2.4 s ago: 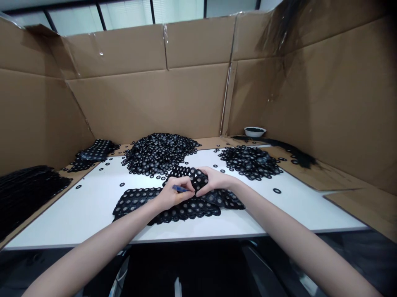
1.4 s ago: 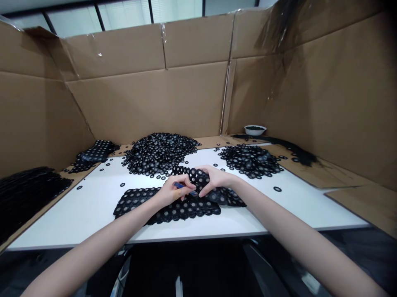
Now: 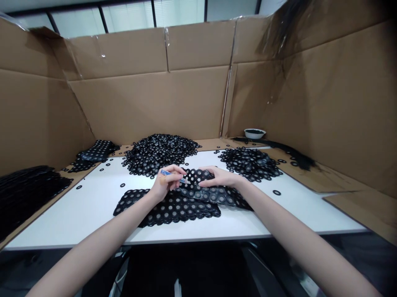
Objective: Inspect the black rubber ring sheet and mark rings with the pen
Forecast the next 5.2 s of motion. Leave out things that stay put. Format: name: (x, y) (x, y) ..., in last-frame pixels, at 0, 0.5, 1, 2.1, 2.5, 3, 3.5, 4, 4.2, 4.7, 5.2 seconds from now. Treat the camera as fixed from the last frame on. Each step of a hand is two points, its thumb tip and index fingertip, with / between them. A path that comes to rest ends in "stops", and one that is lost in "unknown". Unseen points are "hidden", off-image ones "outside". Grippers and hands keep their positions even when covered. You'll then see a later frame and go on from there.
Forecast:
blue pen: (174, 177) (171, 171) (160, 171) (179, 181) (181, 183) (178, 180) (177, 182) (177, 182) (178, 183) (179, 184) (181, 187)
black rubber ring sheet: (205, 189) (202, 188) (196, 193) stops
left hand: (184, 176)/(185, 175) (179, 170)/(183, 166) (170, 174)/(177, 175) (188, 181)/(190, 184) (189, 183)/(192, 188) (188, 181)/(189, 183) (189, 184)/(191, 186) (188, 183)/(190, 185) (189, 184)/(191, 187) (189, 186)/(192, 190) (191, 187)/(194, 193)
right hand: (201, 186)/(194, 178) (204, 187)/(195, 179) (195, 179)/(195, 181) (192, 184)/(194, 184) (194, 183)/(194, 184) (193, 189)/(193, 185) (193, 189)/(191, 185) (193, 189)/(190, 184) (193, 189)/(191, 185) (195, 189)/(192, 186) (196, 189)/(194, 187)

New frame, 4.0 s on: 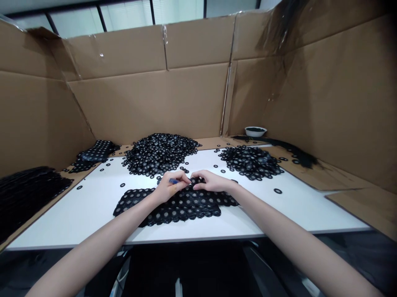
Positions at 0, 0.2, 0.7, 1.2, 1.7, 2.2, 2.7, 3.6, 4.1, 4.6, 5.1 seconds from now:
blue pen: (177, 181) (177, 182) (179, 184) (180, 186) (179, 185) (179, 183) (176, 185) (177, 185) (179, 189) (182, 191) (181, 187)
left hand: (188, 182)/(190, 185) (189, 183)/(191, 186) (189, 185)/(192, 189) (191, 187)/(193, 193) (190, 184)/(194, 188) (190, 183)/(193, 186) (188, 187)/(190, 189) (190, 187)/(191, 190) (192, 191)/(193, 196) (194, 193)/(195, 198) (193, 190)/(194, 193)
right hand: (193, 188)/(190, 183) (193, 188)/(191, 185) (195, 188)/(192, 185) (196, 188)/(194, 187) (195, 193)/(192, 184) (196, 196)/(192, 183) (197, 197)/(192, 183) (198, 198)/(192, 184) (198, 198)/(192, 182) (197, 198)/(192, 183) (198, 202)/(192, 184)

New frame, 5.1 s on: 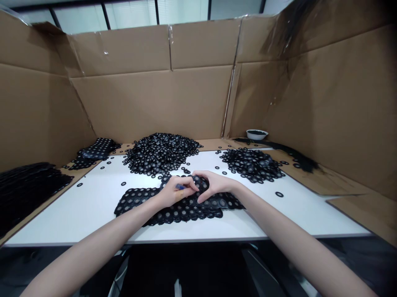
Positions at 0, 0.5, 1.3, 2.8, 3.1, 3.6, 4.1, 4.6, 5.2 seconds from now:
blue pen: (183, 187) (182, 187) (179, 183) (184, 194) (184, 192) (176, 182) stops
left hand: (195, 190)/(197, 194) (195, 187)/(198, 189) (192, 187)/(194, 188) (198, 199)/(199, 205) (199, 199)/(199, 203) (189, 186)/(190, 187) stops
right hand: (200, 203)/(194, 185) (201, 204)/(190, 180) (202, 205)/(189, 179) (203, 205)/(189, 174) (203, 204)/(190, 174) (203, 205)/(188, 182) stops

